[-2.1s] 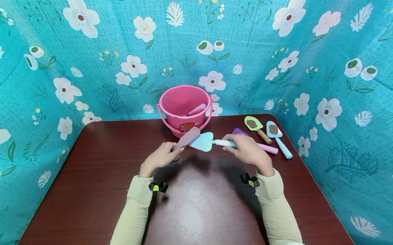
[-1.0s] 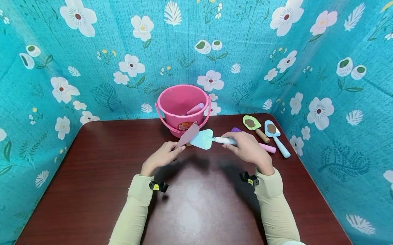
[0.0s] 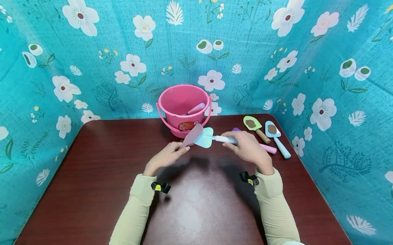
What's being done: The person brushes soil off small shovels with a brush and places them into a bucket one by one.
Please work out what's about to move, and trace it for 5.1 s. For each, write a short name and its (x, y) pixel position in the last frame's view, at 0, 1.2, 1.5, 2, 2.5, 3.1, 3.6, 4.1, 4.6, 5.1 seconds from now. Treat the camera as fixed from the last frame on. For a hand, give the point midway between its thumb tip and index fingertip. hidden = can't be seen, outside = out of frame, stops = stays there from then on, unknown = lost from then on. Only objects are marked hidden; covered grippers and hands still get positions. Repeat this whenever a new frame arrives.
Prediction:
mauve pink brush: (191, 137) (192, 138) (186, 136) (199, 141) (191, 137) (193, 137) (196, 139) (190, 137) (198, 143) (186, 136)

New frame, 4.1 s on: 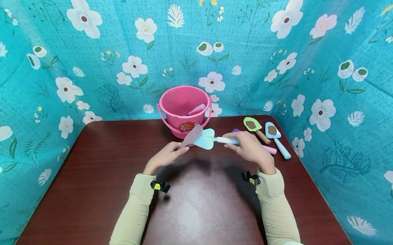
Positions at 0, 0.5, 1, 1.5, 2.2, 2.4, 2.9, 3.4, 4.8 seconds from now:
mauve pink brush: (191, 137) (198, 143) (187, 137) (196, 140) (171, 130) (170, 129) (169, 129) (171, 131) (179, 134)
light blue pointed trowel: (214, 140) (215, 140) (215, 139) (213, 141) (210, 124) (201, 108) (185, 101) (180, 113) hidden
left hand: (190, 153) (195, 158) (188, 151) (193, 156) (171, 145) (170, 144) (169, 144) (172, 145) (179, 148)
right hand: (227, 144) (227, 145) (227, 144) (225, 145) (220, 130) (212, 112) (189, 102) (186, 114) (262, 136)

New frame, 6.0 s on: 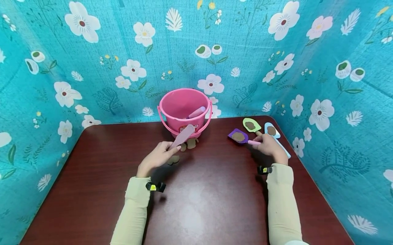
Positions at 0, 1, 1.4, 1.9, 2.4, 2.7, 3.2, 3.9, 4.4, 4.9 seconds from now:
mauve pink brush: (182, 137) (184, 138) (187, 139) (195, 145) (195, 145) (186, 141) (199, 146) (200, 147) (199, 146) (193, 144)
purple shovel with pink handle: (249, 142) (226, 139) (220, 143) (215, 146) (217, 145) (219, 145) (216, 146) (217, 146) (219, 145) (221, 145)
left hand: (182, 152) (184, 153) (186, 154) (191, 158) (191, 158) (185, 155) (195, 160) (196, 161) (195, 161) (191, 159)
right hand: (254, 142) (235, 141) (227, 145) (221, 149) (223, 149) (225, 148) (222, 150) (223, 151) stops

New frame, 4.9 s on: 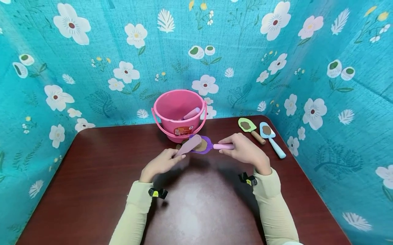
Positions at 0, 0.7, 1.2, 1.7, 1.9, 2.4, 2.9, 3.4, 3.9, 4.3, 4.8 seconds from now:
mauve pink brush: (188, 146) (196, 147) (194, 148) (190, 147) (188, 147) (183, 144) (198, 148) (195, 149) (177, 141) (174, 140) (195, 147)
left hand: (186, 161) (192, 162) (189, 161) (185, 160) (183, 159) (179, 158) (194, 163) (189, 162) (176, 155) (173, 154) (191, 161)

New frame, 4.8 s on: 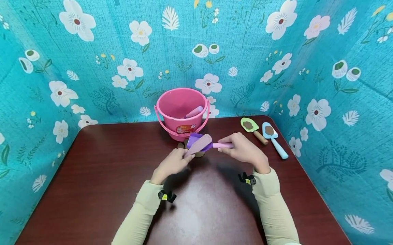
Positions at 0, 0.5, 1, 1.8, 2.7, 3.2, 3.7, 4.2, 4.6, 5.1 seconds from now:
mauve pink brush: (198, 146) (190, 144) (187, 140) (195, 145) (199, 146) (189, 142) (195, 143) (192, 144) (180, 141) (175, 136)
left hand: (193, 160) (188, 158) (185, 155) (191, 158) (195, 160) (186, 156) (192, 157) (190, 157) (178, 155) (174, 151)
right hand: (220, 149) (221, 149) (223, 148) (222, 149) (222, 150) (225, 148) (224, 148) (225, 149) (226, 149) (229, 150)

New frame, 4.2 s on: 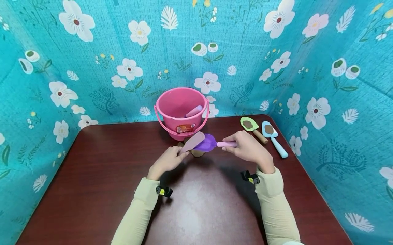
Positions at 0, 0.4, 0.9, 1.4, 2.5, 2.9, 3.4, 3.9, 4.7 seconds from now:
mauve pink brush: (192, 143) (179, 140) (174, 135) (176, 133) (187, 139) (193, 138) (194, 139) (189, 138) (195, 140)
left hand: (189, 156) (178, 154) (173, 150) (176, 149) (186, 153) (192, 153) (193, 154) (186, 153) (194, 155)

